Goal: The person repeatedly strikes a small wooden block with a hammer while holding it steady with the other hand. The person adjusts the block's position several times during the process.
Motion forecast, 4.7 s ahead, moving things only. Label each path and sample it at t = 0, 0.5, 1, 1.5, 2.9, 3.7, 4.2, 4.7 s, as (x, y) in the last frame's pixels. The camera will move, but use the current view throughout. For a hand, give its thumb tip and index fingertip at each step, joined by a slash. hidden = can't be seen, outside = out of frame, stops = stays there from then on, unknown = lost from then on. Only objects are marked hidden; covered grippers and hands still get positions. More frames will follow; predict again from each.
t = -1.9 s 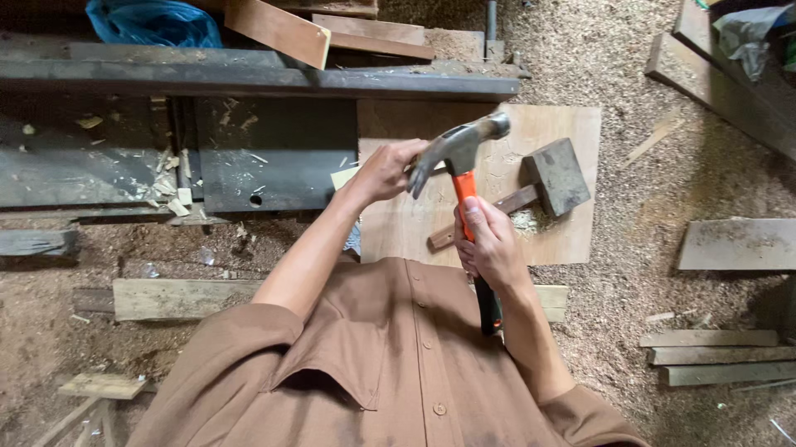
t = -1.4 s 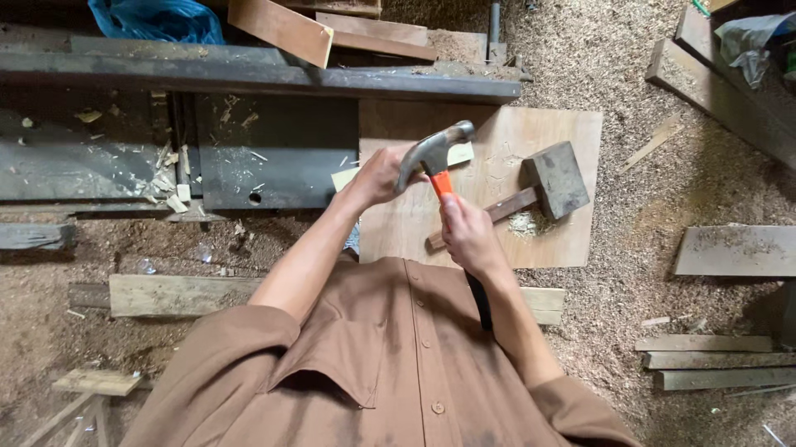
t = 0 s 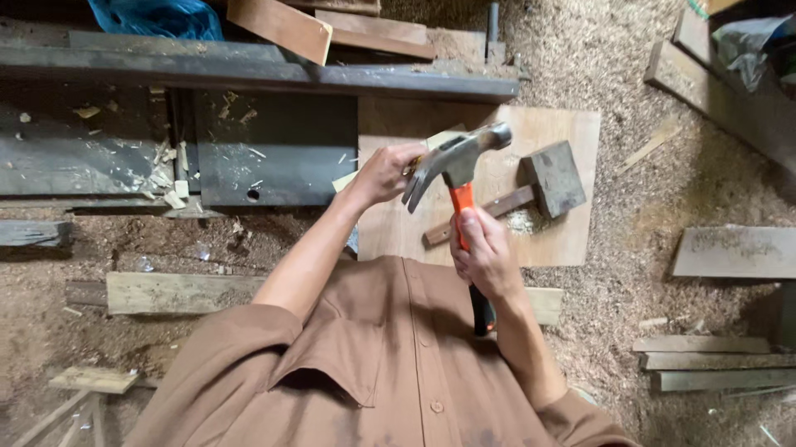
claw hammer with orange and black handle: (464, 209) (447, 202) (446, 208) (456, 199) (435, 197) (453, 192) (449, 198) (458, 194)
yellow-handled chisel: (414, 165) hidden hidden hidden hidden hidden (421, 160) (432, 157)
left hand: (422, 176)/(432, 158) (431, 183)/(434, 157) (417, 181)/(433, 159) (429, 176)/(431, 153) (421, 170)/(425, 150) (432, 172)/(425, 153) (430, 170)/(428, 153) (438, 173)/(428, 151)
right hand: (467, 216)/(456, 235) (451, 206)/(448, 230) (445, 211)/(445, 235) (459, 206)/(451, 231) (436, 197)/(436, 224) (456, 196)/(451, 224) (453, 202)/(449, 228) (462, 197)/(453, 220)

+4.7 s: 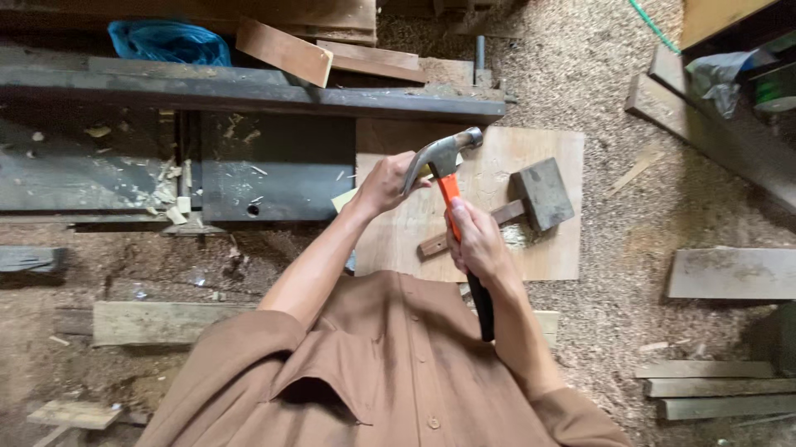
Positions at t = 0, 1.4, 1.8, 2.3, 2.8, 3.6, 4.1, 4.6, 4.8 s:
left hand: (432, 184)/(422, 165) (432, 184)/(419, 167) (429, 185)/(419, 170) (427, 185)/(422, 166) (417, 176)/(414, 165) (421, 179)/(421, 160) (423, 182)/(416, 170) stops

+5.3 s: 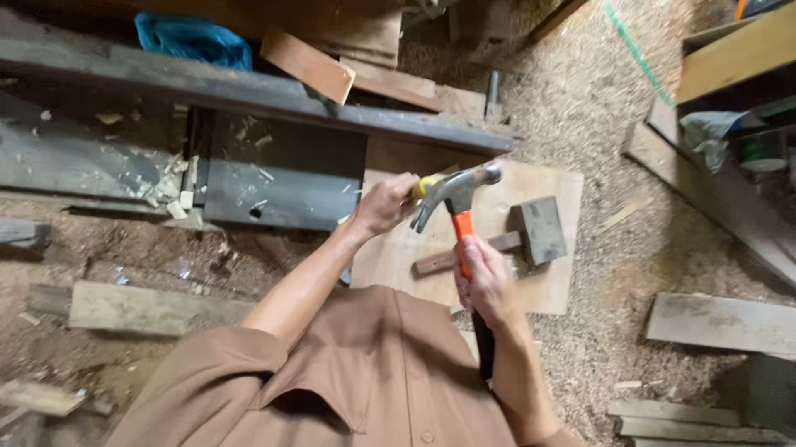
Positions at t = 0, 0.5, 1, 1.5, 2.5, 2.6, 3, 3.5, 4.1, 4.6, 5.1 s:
claw hammer with orange and black handle: (464, 233) (442, 220) (441, 231) (443, 232) (431, 238) (443, 242) (446, 241) (445, 233) (444, 235) (446, 236) (433, 228)
yellow-handled chisel: (419, 189) (413, 191) hidden hidden hidden hidden (405, 205) (414, 208) (414, 208) hidden hidden
left hand: (416, 203)/(419, 190) (413, 207)/(416, 181) (411, 200)/(419, 177) (418, 214)/(417, 197) (404, 212)/(414, 199) (403, 211)/(409, 199) (403, 211)/(417, 200) (411, 215)/(417, 203) (408, 210)/(424, 194) (402, 216)/(420, 198) (414, 218)/(420, 195)
right hand: (468, 240)/(457, 260) (443, 250)/(443, 238) (443, 232)/(435, 249) (433, 252)/(434, 246) (432, 240)/(432, 264) (443, 247)/(436, 266) (444, 241)/(428, 248) (447, 243)/(440, 262) (444, 237)/(437, 259) (443, 242)/(434, 260) (440, 240)/(438, 265)

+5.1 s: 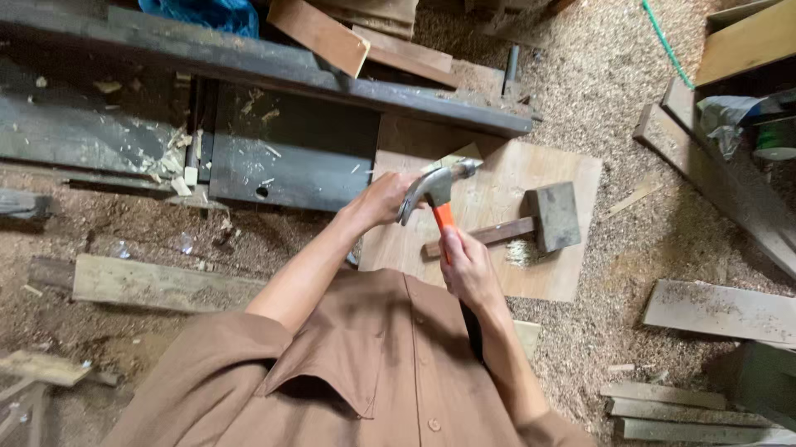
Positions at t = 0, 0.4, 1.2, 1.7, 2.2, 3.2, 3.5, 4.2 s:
claw hammer with orange and black handle: (446, 225) (445, 228) (447, 229) (453, 235) (463, 229) (453, 232) (453, 225) (455, 241)

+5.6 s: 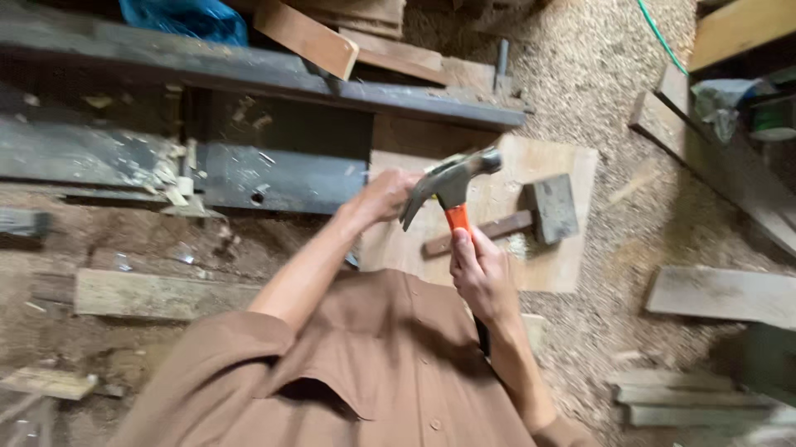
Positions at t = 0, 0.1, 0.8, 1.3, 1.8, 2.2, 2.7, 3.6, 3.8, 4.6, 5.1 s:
claw hammer with orange and black handle: (459, 227) (467, 232) (453, 227) (464, 233) (474, 233) (462, 227) (439, 239) (445, 244) (431, 229) stops
yellow-handled chisel: (425, 195) (415, 192) (417, 195) (418, 196) (407, 184) (400, 195) (398, 198) (398, 195) hidden hidden hidden
left hand: (425, 203)/(431, 188) (421, 202)/(432, 191) (424, 206)/(429, 189) (415, 201)/(431, 193) (419, 201)/(410, 188) (404, 203)/(400, 190) (394, 201)/(407, 188) (399, 204)/(402, 196) (402, 202)/(411, 188) stops
right hand: (459, 230)/(448, 247) (464, 233)/(454, 251) (454, 230)/(445, 247) (463, 235)/(453, 255) (479, 241)/(469, 267) (467, 237)/(461, 261) (441, 244)/(427, 257) (442, 248)/(423, 247) (432, 234)/(427, 259) (431, 227)/(426, 252) (428, 227)/(422, 247)

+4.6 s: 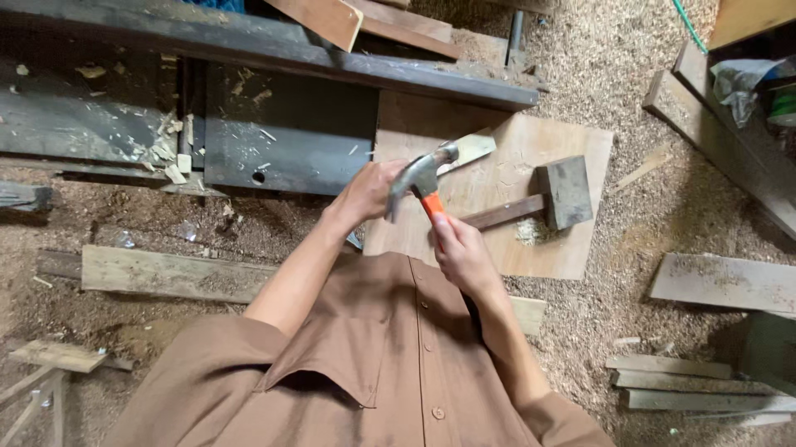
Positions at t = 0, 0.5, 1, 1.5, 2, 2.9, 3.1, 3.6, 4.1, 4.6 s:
claw hammer with orange and black handle: (437, 214) (440, 218) (480, 223) (479, 230) (480, 224) (442, 216) (440, 215) (436, 215) (449, 217) (457, 225)
yellow-handled chisel: hidden hidden (403, 153) (381, 165) (400, 168) hidden hidden (425, 182) (415, 180) (405, 177)
left hand: (410, 190)/(416, 175) (412, 194)/(420, 171) (414, 170)/(405, 156) (403, 166)/(395, 157) (403, 176)/(402, 161) (408, 187)/(409, 177) (393, 188)/(415, 167) (401, 187)/(415, 176) (410, 188)/(424, 161) (400, 182)/(411, 174)
right hand: (440, 220)/(434, 246) (437, 219)/(430, 240) (481, 226)/(470, 248) (477, 233)/(469, 252) (479, 232)/(472, 252) (441, 221)/(441, 246) (438, 213)/(435, 237) (435, 217)/(439, 246) (451, 218)/(445, 244) (457, 227)/(449, 253)

